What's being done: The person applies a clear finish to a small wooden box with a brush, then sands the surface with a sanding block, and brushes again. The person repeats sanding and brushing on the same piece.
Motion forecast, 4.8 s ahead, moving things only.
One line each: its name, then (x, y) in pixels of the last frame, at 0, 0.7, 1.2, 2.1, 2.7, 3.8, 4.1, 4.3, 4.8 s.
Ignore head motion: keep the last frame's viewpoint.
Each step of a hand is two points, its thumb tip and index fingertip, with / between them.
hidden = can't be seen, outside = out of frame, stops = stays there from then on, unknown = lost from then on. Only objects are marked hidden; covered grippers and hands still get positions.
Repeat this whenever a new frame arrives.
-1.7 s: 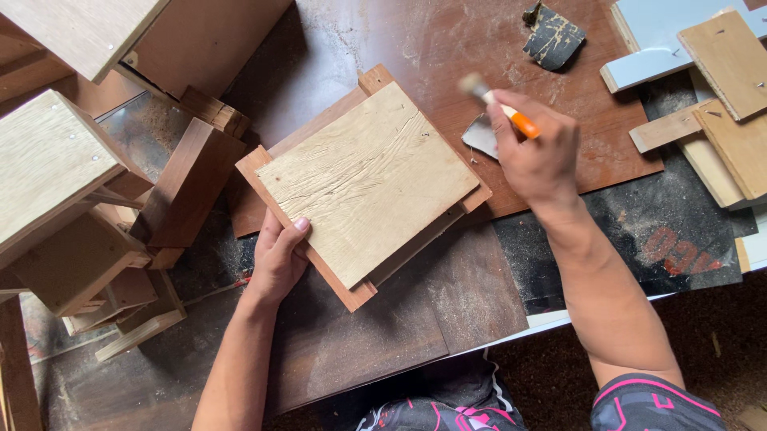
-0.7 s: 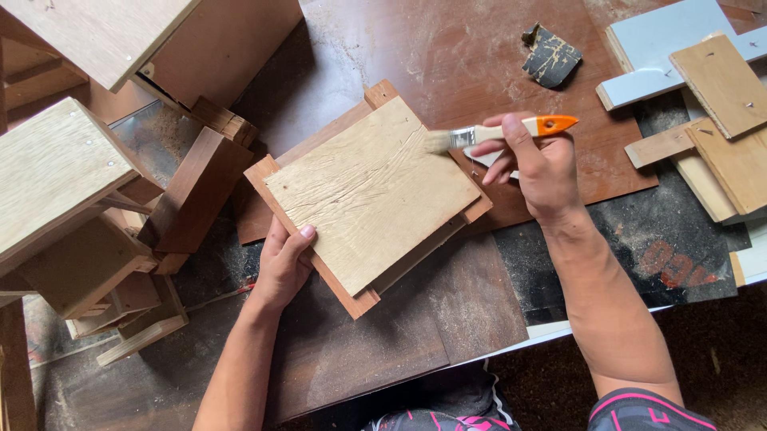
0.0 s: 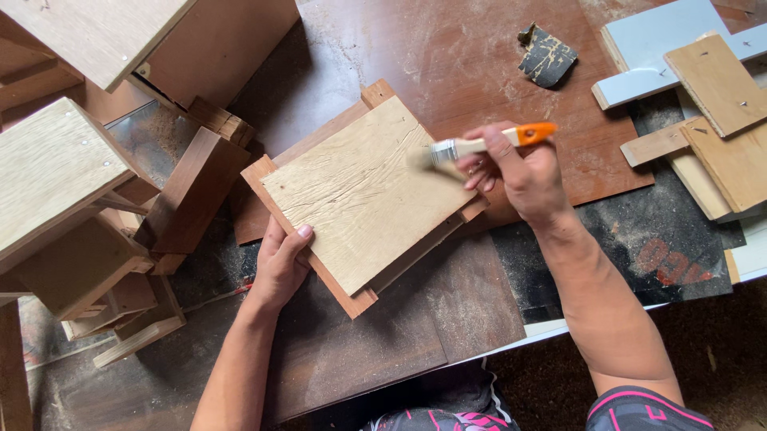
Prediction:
paintbrush with orange-tipped handle: (484, 145) (483, 159) (487, 146) (477, 139) (461, 155) (517, 89) stops
small light grey sanding pad: (481, 151) (481, 151) (481, 151) (481, 151) (481, 151) (481, 151) (482, 146) (478, 146) (439, 170)
right hand: (489, 136)/(468, 144) (485, 133)/(470, 146) (490, 131)/(473, 142) (478, 139)/(462, 137) (464, 149)/(454, 129) (479, 143)/(513, 87) (481, 150)/(488, 142) (473, 146)/(477, 144) (440, 169)/(439, 156)

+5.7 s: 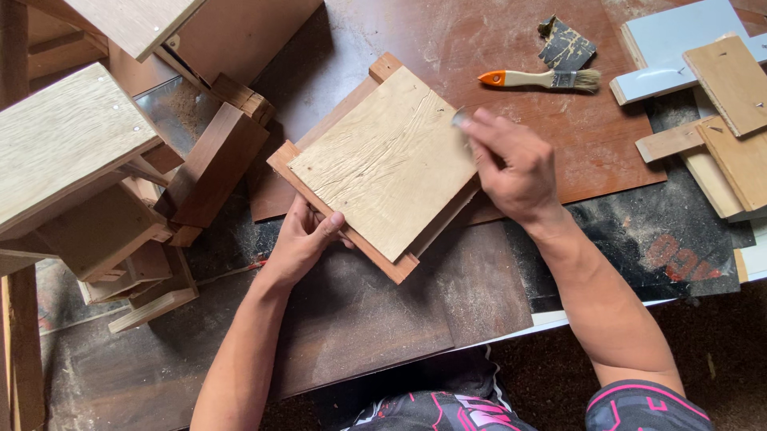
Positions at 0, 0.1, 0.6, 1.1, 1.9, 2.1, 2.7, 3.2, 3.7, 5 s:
small light grey sanding pad: (469, 126) (444, 147) (476, 113) (372, 228) (413, 169) (363, 228) (445, 134) (372, 218) (361, 224) (385, 208)
right hand: (468, 141)/(461, 124) (441, 163)/(431, 150) (476, 132)/(469, 118) (389, 246)/(373, 232) (407, 224)/(404, 174) (383, 303)/(361, 231) (433, 200)/(432, 132) (400, 280)/(372, 211) (394, 300)/(366, 217) (398, 294)/(388, 205)

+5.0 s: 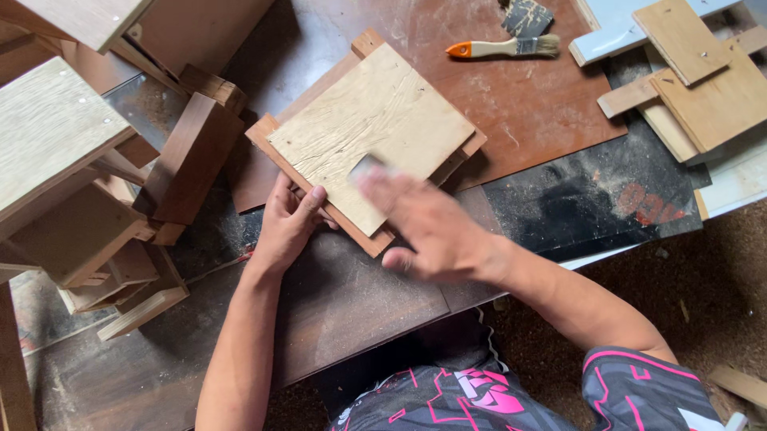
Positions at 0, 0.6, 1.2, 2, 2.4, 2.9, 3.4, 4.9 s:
small light grey sanding pad: (370, 175) (344, 208) (351, 199) (402, 132) (343, 197) (345, 186) (472, 95) (420, 139)
right hand: (390, 257)/(373, 174) (383, 286)/(354, 202) (381, 259)/(351, 197) (407, 209)/(394, 136) (377, 277)/(354, 192) (365, 272)/(352, 178) (456, 158)/(453, 99) (436, 176)/(410, 137)

